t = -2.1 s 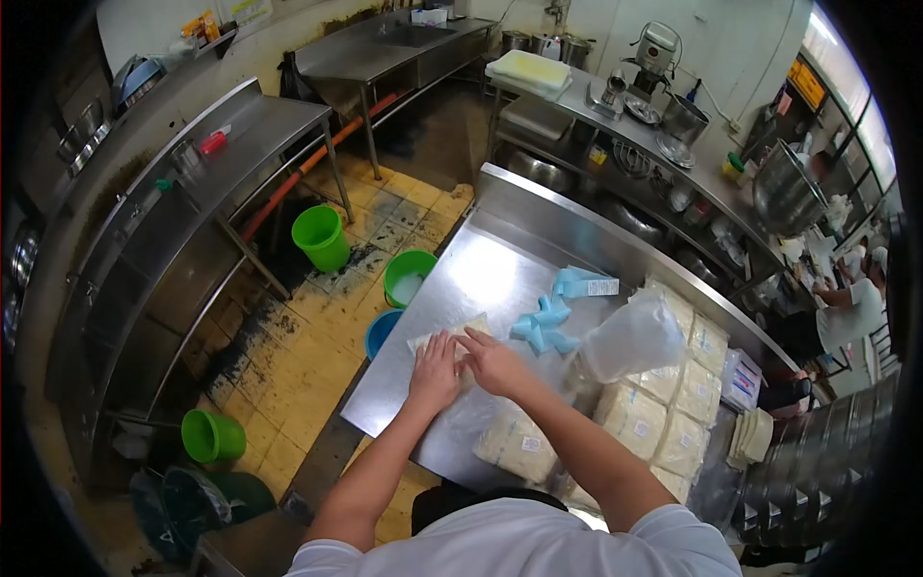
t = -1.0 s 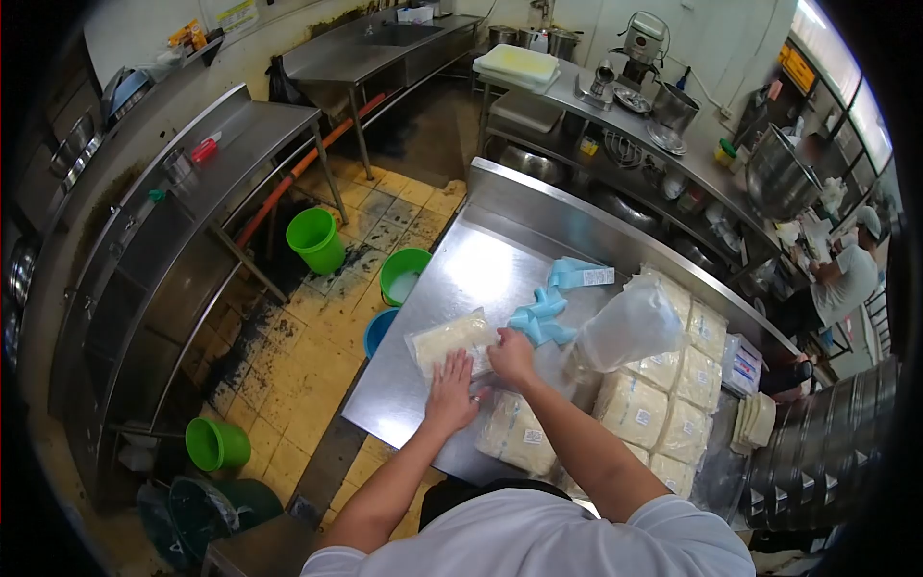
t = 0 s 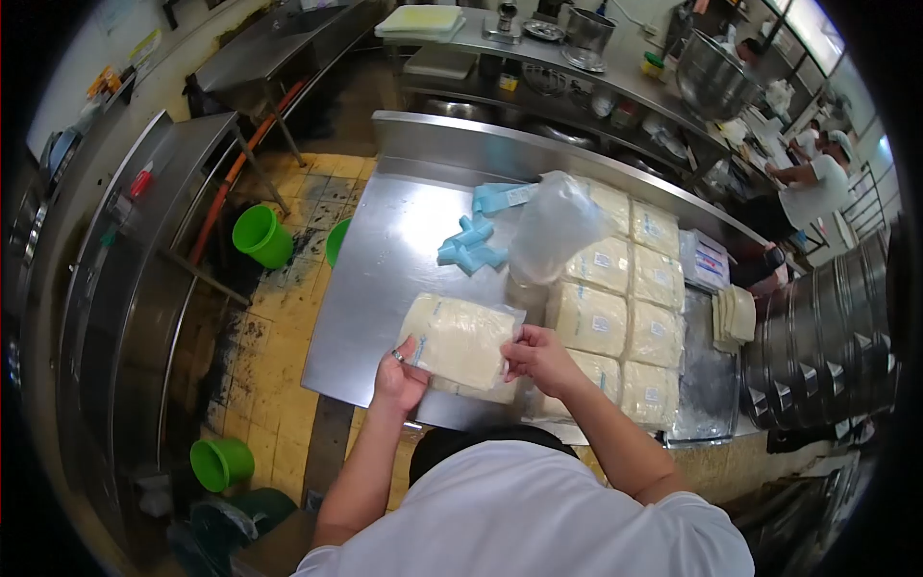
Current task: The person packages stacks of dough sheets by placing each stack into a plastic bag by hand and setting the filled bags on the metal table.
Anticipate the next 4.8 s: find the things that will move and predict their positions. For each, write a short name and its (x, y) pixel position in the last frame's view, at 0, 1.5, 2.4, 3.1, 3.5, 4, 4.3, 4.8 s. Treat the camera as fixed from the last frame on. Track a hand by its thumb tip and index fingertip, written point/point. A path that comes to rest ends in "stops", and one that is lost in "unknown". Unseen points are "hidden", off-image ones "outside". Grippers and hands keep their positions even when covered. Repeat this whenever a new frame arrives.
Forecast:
bagged stack of dough sheets: (459, 340) (479, 359) (482, 362) (475, 363) stops
clear plastic bag: hidden hidden (560, 220) (695, 243) (657, 366) (692, 390) (685, 390) (712, 386)
left hand: (408, 337)/(422, 325) (455, 346)/(444, 326) (497, 384)/(490, 348) (531, 341)/(522, 318) (643, 355)/(645, 352) (686, 364)/(681, 351) (676, 371)/(672, 363) (709, 368)/(701, 369)
right hand: (502, 349)/(500, 346) (516, 365)/(528, 347) (571, 172)/(584, 169) (766, 225)/(747, 230) (698, 358)/(691, 359) (740, 308)/(759, 304) (741, 307)/(750, 300) (747, 300)/(747, 297)

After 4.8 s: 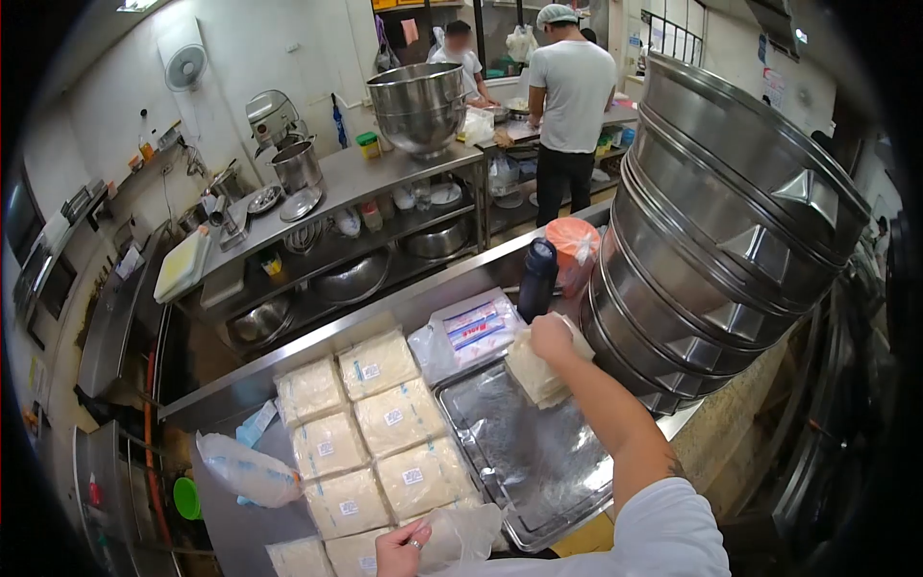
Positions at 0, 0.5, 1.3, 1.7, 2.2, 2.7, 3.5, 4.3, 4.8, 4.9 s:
clear plastic bag: (460, 534) (373, 505) (214, 564) (215, 563) (210, 554) (215, 554) (194, 558) (228, 550) (226, 548) (220, 548)
stack of dough sheets: (548, 351) (555, 340) outside (266, 566) (262, 539) (249, 541) (230, 555) (254, 533) stops
left hand: (427, 528)/(430, 526) (320, 501)/(329, 498) (199, 561)/(192, 550) outside/(222, 572) outside outside/(225, 574) (213, 553)/(215, 550) (235, 575)/(235, 576) (238, 564)/(237, 565) (215, 545)/(214, 546)
right hand: (538, 336)/(541, 328) (584, 348)/(564, 331) outside (244, 573)/(245, 564) (245, 549)/(246, 539) (232, 552)/(231, 537) (222, 562)/(222, 555) (237, 539)/(235, 532) (243, 542)/(248, 543) (242, 546)/(243, 548)

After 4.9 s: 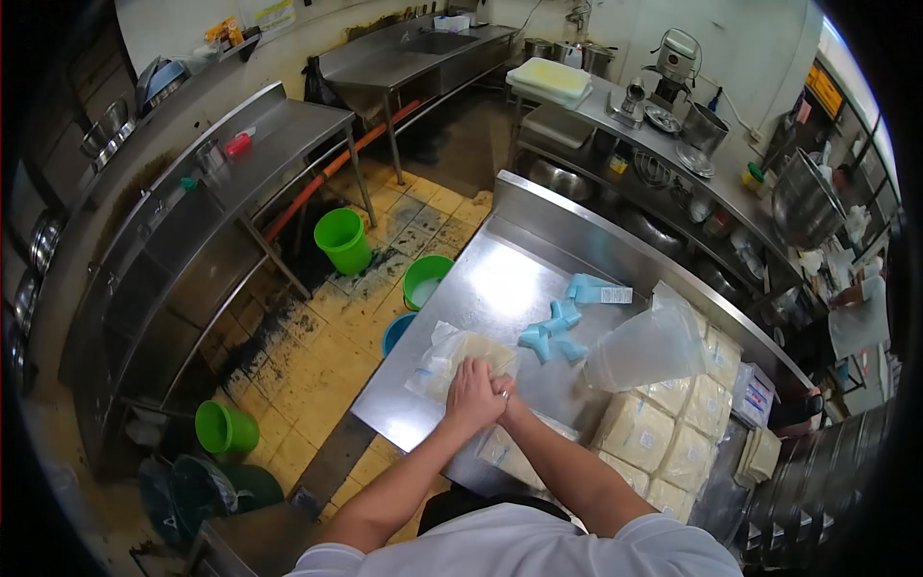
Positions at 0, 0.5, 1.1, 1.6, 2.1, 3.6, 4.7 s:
clear plastic bag: (461, 364) (464, 372) (462, 361) (464, 371) (467, 386) (431, 420) (426, 419)
stack of dough sheets: (479, 362) (465, 373) (463, 360) (463, 367) (463, 381) (430, 411) (426, 417)
left hand: (499, 373)/(490, 371) (520, 372)/(524, 369) (484, 414)/(476, 418) (499, 435)/(493, 438) (423, 394)/(428, 397) (397, 474)/(401, 467) (432, 466)/(437, 448)
right hand: (475, 375)/(468, 375) (479, 374)/(470, 373) (470, 364)/(459, 362) (470, 368)/(469, 373) (511, 356)/(463, 360) (476, 470)/(474, 459) (471, 427)/(464, 420)

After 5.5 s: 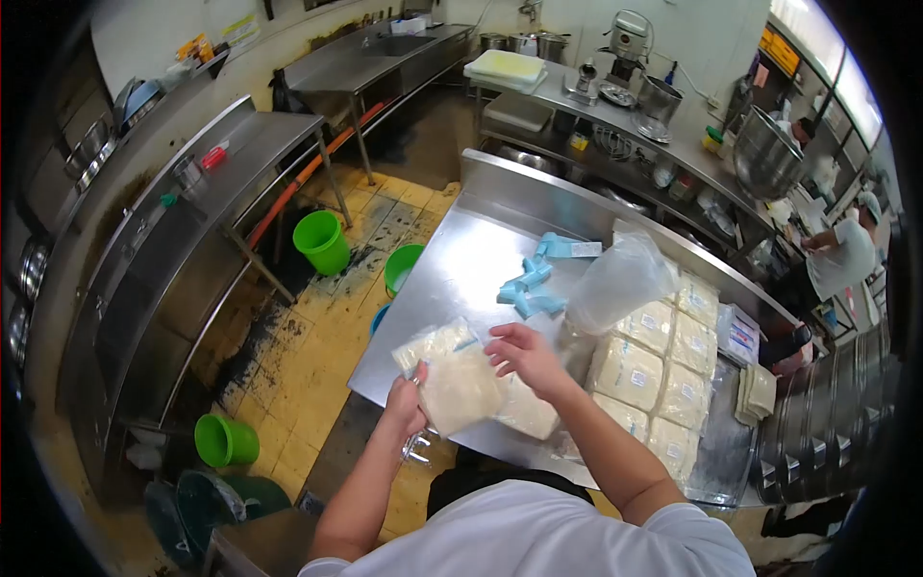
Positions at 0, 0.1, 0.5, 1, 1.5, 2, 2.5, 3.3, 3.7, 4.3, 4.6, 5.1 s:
clear plastic bag: (453, 378) (481, 387) (619, 430) (693, 427) (726, 404) (708, 336) (700, 298) stops
stack of dough sheets: (453, 381) (481, 390) (618, 433) (693, 428) (725, 406) (708, 336) (700, 298) stops
clear plastic bag: hidden hidden hidden hidden hidden hidden hidden (677, 265) (675, 253) (721, 401) (736, 400) (740, 393)
left hand: (422, 361)/(441, 357) (446, 367)/(474, 366) (599, 393)/(621, 409) (691, 404)/(686, 406) (739, 386)/(730, 390) (700, 322)/(699, 320) (691, 296)/(686, 296) (645, 365)/(642, 357) (579, 375)/(577, 367) (688, 381)/(690, 387) (721, 391)/(723, 386) (737, 375)/(726, 356)
right hand: (493, 343)/(488, 336) (532, 339)/(528, 329) (654, 395)/(653, 399) (726, 419)/(724, 417) (759, 369)/(751, 364) (730, 344)/(726, 338) (721, 307)/(724, 302) (702, 247)/(696, 239) (704, 214)/(694, 220) (761, 407)/(755, 404) (738, 433)/(737, 431) (766, 404)/(769, 380)

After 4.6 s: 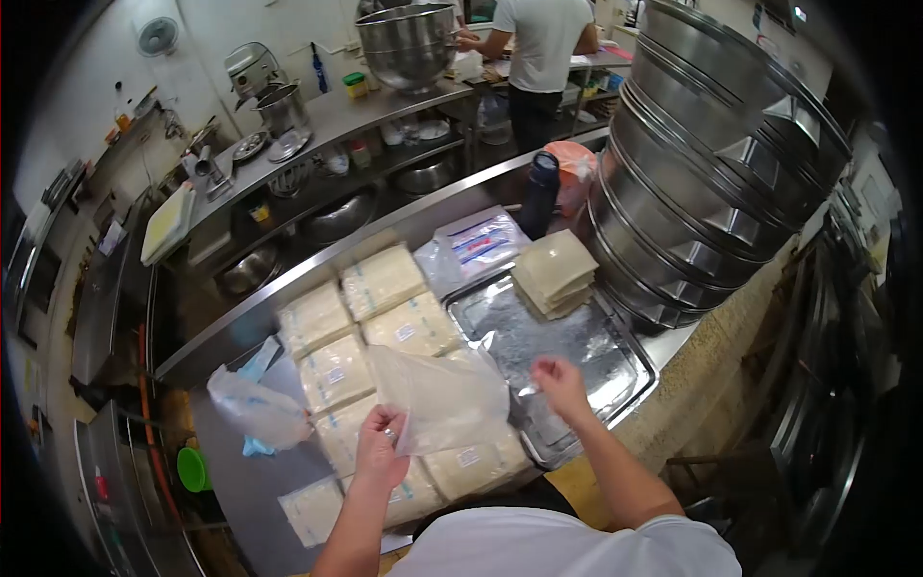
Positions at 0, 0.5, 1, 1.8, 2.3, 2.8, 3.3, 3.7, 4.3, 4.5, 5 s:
clear plastic bag: (440, 400) (439, 386) (401, 400) (329, 376) (334, 445) (329, 454) (319, 464) (294, 475) (317, 468) (334, 458) (338, 454)
stack of dough sheets: (555, 264) (550, 266) (551, 269) (448, 415) (421, 457) (401, 439) (394, 425) (362, 430) (358, 435) (372, 435) (365, 428)
left hand: (403, 416)/(396, 413) (389, 397)/(372, 378) (336, 401)/(342, 394) (331, 384)/(329, 378) (381, 457)/(385, 442) (348, 489)/(339, 488) (345, 486)/(339, 487) (329, 469)/(313, 451) (362, 477)/(358, 471) (352, 486)/(346, 486) (372, 492)/(366, 496)
right hand: (535, 372)/(535, 366) (569, 277)/(546, 255) (557, 245)/(553, 244) (469, 422)/(434, 398) (423, 467)/(408, 444) (403, 460)/(397, 445) (383, 446)/(383, 429) (355, 472)/(350, 446) (365, 463)/(360, 456) (376, 452)/(369, 442) (367, 430)/(360, 430)

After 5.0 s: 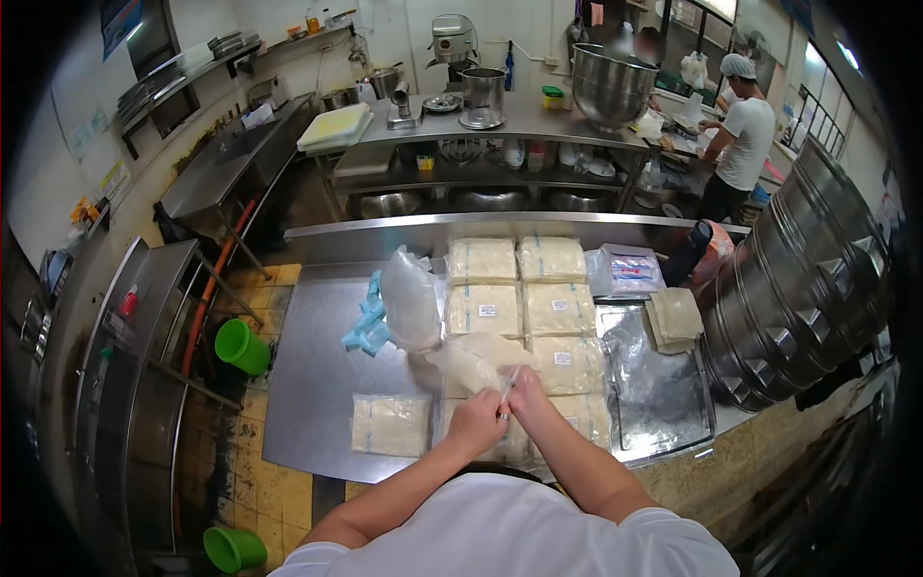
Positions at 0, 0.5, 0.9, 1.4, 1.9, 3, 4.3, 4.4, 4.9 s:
clear plastic bag: (480, 366) (479, 371) (470, 376) (481, 388) (490, 399) (473, 385) (468, 390) (456, 400) (372, 412)
stack of dough sheets: (490, 365) (486, 368) (475, 376) (484, 388) (491, 397) (474, 383) (465, 387) (452, 396) (370, 411)
left hand: (506, 406)/(498, 408) (513, 426)/(508, 425) (522, 368)/(518, 362) (542, 406)/(545, 398) (456, 339)/(464, 347) (535, 390)/(536, 383) (401, 404)/(411, 405) (409, 402)/(415, 403) (342, 403)/(348, 400)
right hand: (504, 362)/(497, 360) (501, 378)/(495, 374) (502, 369)/(490, 369) (495, 388)/(483, 387) (498, 420)/(495, 406) (483, 406)/(478, 400) (486, 405)/(476, 398) (474, 413)/(465, 406) (380, 404)/(371, 401)

